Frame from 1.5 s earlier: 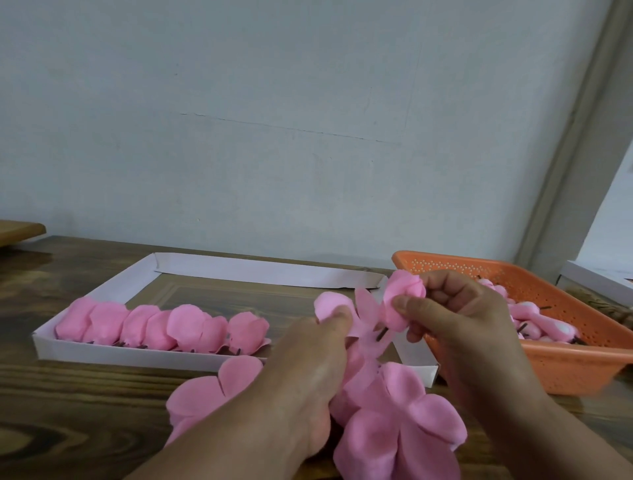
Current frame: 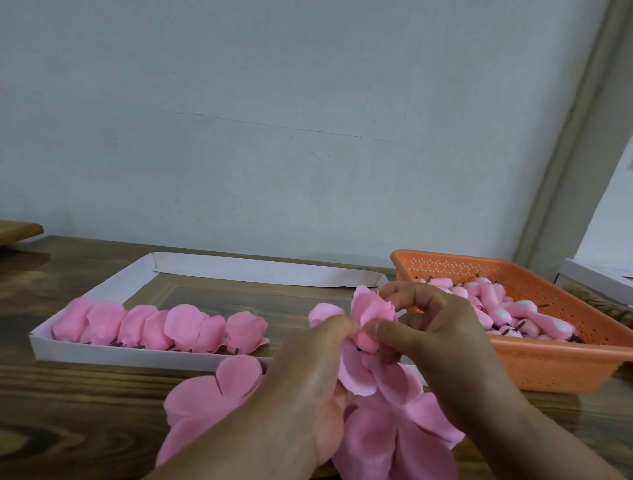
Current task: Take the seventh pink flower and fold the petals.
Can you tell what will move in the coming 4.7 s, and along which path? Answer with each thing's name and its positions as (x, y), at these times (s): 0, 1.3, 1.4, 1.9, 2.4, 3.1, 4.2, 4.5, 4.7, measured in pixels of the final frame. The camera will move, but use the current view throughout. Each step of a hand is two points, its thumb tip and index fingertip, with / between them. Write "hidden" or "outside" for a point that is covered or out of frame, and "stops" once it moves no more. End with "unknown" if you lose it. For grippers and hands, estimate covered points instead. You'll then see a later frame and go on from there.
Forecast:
pink artificial flower with layered petals: (368, 330) (365, 341) (365, 345) (362, 343) (367, 343) (370, 340) (372, 333) stops
left hand: (364, 333)/(390, 344) (357, 335)/(373, 331) (358, 334)/(370, 337) (349, 326)/(365, 340) (361, 320)/(375, 338) (367, 336)/(370, 341) (358, 327)/(360, 345) (365, 328)/(368, 335) (369, 335)/(379, 345)
right hand: (365, 329)/(375, 312) (368, 347)/(372, 333) (366, 349)/(372, 336) (365, 351)/(373, 344) (368, 347)/(376, 338) (373, 348)/(374, 329) (384, 361)/(364, 318) (380, 351)/(369, 320) (377, 341)/(369, 320)

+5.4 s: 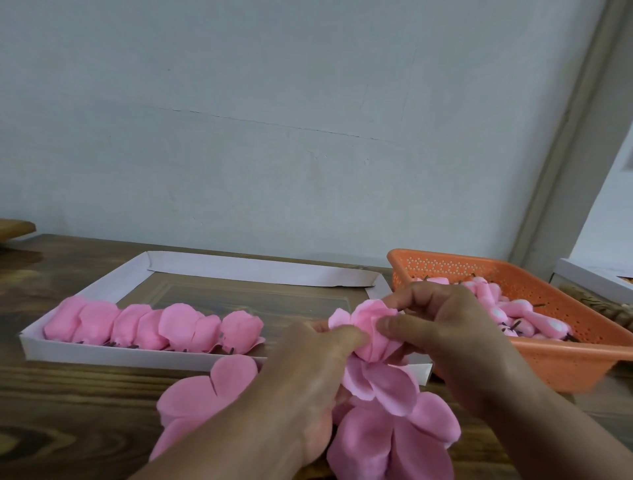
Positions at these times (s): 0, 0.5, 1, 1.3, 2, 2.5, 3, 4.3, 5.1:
pink artificial flower with layered petals: (372, 338) (365, 353) (362, 369) (361, 367) (385, 349) (385, 353) (391, 361) (398, 359) (390, 360)
left hand: (373, 349)/(386, 352) (345, 329)/(354, 336) (350, 281)/(407, 353) (347, 270)/(414, 339) (369, 355)/(392, 354) (381, 346)/(391, 352) (392, 363)/(411, 364) (369, 388)/(396, 329) (384, 382)/(421, 354)
right hand: (376, 329)/(372, 324) (371, 342)/(370, 337) (364, 359)/(357, 363) (360, 359)/(349, 362) (379, 335)/(369, 305) (375, 337)/(372, 333) (385, 347)/(374, 344) (390, 339)/(391, 337) (387, 336)/(379, 328)

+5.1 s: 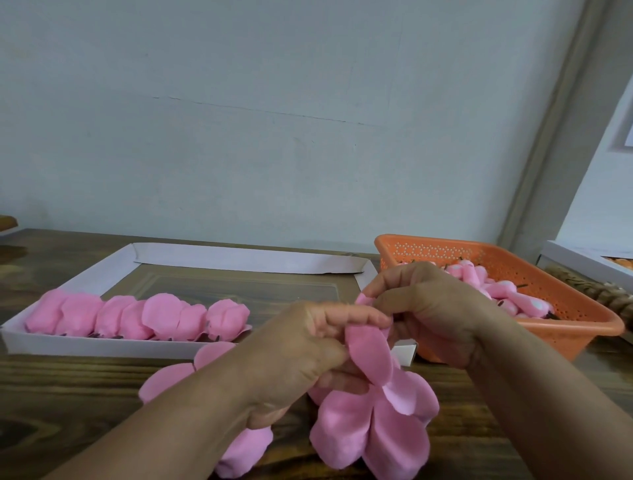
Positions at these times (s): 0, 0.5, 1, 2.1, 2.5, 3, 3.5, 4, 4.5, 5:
pink artificial flower with layered petals: (370, 341) (364, 335) (360, 340) (365, 324) (353, 324) (352, 320) (345, 310) (348, 307) (358, 314) (356, 311)
left hand: (363, 363)/(398, 334) (362, 338)/(359, 333) (358, 329)/(352, 329) (353, 313)/(375, 296) (353, 315)/(366, 308) (354, 325)/(359, 310) (348, 314)/(350, 299) (353, 319)/(366, 306) (360, 327)/(374, 323) (358, 324)/(376, 322)
right hand: (368, 318)/(360, 311) (361, 323)/(358, 320) (352, 321)/(350, 326) (359, 304)/(359, 311) (347, 313)/(342, 317) (353, 307)/(343, 303) (368, 316)/(348, 269) (360, 305)/(347, 279) (357, 320)/(343, 279) (360, 322)/(358, 304)

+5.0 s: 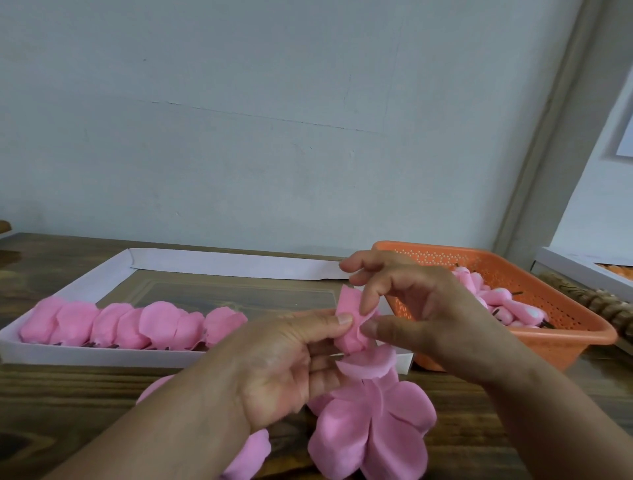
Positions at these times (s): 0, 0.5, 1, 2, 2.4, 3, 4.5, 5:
pink artificial flower with layered petals: (355, 323) (361, 317) (358, 325) (362, 348) (356, 347) (369, 333) (356, 334) (358, 332)
left hand: (357, 337)/(375, 334) (355, 329)/(378, 331) (354, 337)/(378, 336) (354, 356)/(359, 352) (361, 361)/(372, 353) (378, 385)/(386, 330) (353, 328)/(334, 303) (353, 331)/(361, 313)
right hand: (359, 334)/(357, 316) (374, 310)/(376, 310) (364, 318)/(368, 316) (346, 328)/(345, 324) (347, 326)/(349, 327) (367, 312)/(369, 314) (357, 311)/(358, 318) (357, 304)/(361, 315)

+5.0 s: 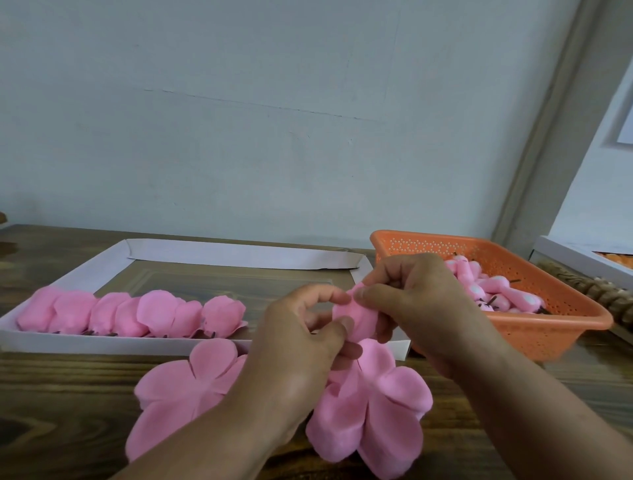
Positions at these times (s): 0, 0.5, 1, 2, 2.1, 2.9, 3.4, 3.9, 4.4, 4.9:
pink artificial flower with layered petals: (355, 318) (351, 317) (354, 317) (357, 314) (357, 314) (358, 317) (357, 319) (342, 311) (319, 278) (322, 280)
left hand: (350, 317)/(358, 299) (366, 322)/(381, 290) (368, 320)/(382, 291) (378, 323)/(390, 305) (377, 322)/(388, 306) (376, 319)/(391, 315) (379, 328)/(389, 321) (354, 313)/(365, 326) (319, 277)/(322, 293) (329, 277)/(345, 276)
right hand: (354, 290)/(358, 301) (351, 295)/(354, 303) (348, 295)/(354, 299) (345, 294)/(357, 297) (345, 294)/(357, 297) (344, 298)/(358, 300) (346, 298)/(356, 301) (340, 286)/(342, 291) (340, 324)/(339, 294) (329, 328)/(321, 308)

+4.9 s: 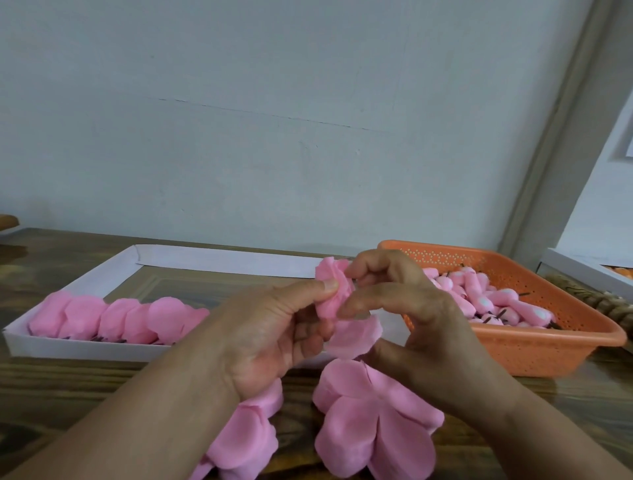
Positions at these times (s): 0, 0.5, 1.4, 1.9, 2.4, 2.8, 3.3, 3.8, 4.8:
pink artificial flower with layered petals: (335, 292) (355, 300) (356, 304) (360, 293) (366, 292) (359, 289) (361, 287) (360, 287) (358, 283)
left hand: (342, 289)/(357, 288) (360, 305)/(368, 308) (368, 323)/(381, 319) (367, 304)/(383, 304) (368, 284)/(388, 304) (361, 301)/(379, 302) (361, 297)/(381, 299) (363, 297)/(380, 291) (360, 288)/(374, 278)
right hand: (341, 341)/(335, 320) (351, 313)/(357, 305) (349, 313)/(354, 292) (359, 294)/(362, 293) (375, 282)/(373, 281) (363, 287)/(378, 271) (353, 291)/(384, 292) (359, 292)/(367, 297) (378, 276)/(368, 275)

